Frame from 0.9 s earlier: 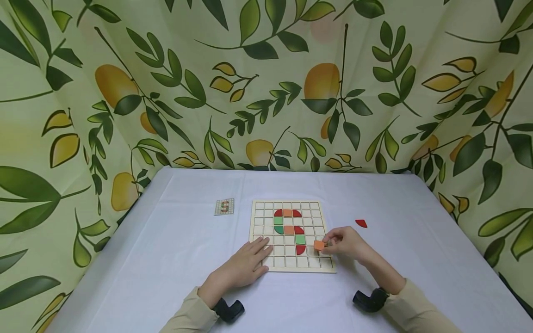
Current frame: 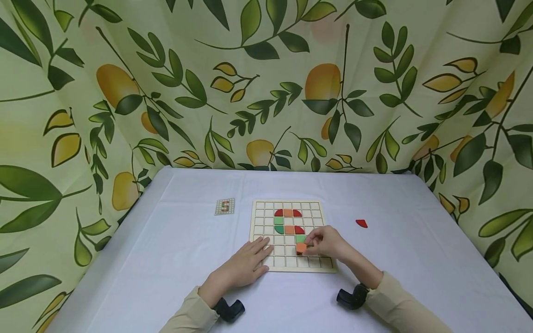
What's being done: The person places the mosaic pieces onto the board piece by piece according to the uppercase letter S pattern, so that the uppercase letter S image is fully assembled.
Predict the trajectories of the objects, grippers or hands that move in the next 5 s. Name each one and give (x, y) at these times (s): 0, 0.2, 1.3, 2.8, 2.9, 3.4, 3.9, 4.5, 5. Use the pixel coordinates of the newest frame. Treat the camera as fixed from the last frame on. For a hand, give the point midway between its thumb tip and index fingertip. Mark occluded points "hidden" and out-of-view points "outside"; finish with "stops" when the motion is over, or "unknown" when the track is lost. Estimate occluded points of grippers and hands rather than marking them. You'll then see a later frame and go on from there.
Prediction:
orange square mosaic piece: (301, 248) (298, 249) (290, 250) stops
right hand: (307, 252) (305, 254) (297, 254) (313, 246) (316, 245) (334, 236) (344, 229) (354, 222) (362, 218)

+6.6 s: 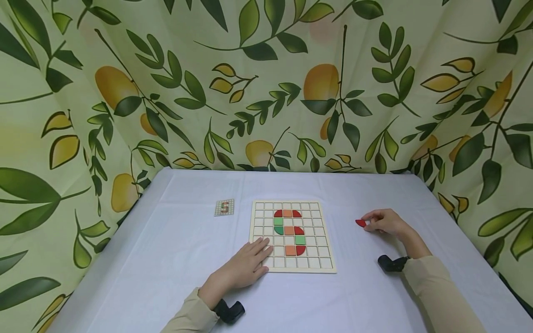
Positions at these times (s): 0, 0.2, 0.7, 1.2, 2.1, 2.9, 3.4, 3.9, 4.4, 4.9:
red quarter-circle mosaic piece: (361, 223) (361, 222) (358, 223) (351, 223) (341, 227) (332, 230) (328, 231) (322, 234) (316, 237) (309, 242)
right hand: (369, 227) (369, 227) (365, 227) (358, 227) (346, 232) (338, 234) (334, 236) (328, 239) (321, 242) (313, 246)

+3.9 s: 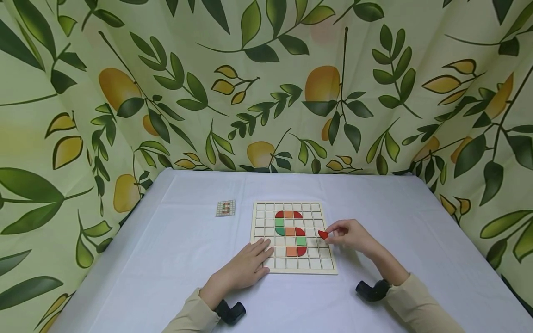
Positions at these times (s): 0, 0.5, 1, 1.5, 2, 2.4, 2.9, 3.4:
red quarter-circle mosaic piece: (323, 235) (317, 238) (310, 243) (302, 245) (296, 248) (291, 249) (285, 249) (282, 250)
right hand: (329, 240) (322, 243) (314, 247) (307, 250) (301, 254) (295, 255) (290, 255) (287, 256)

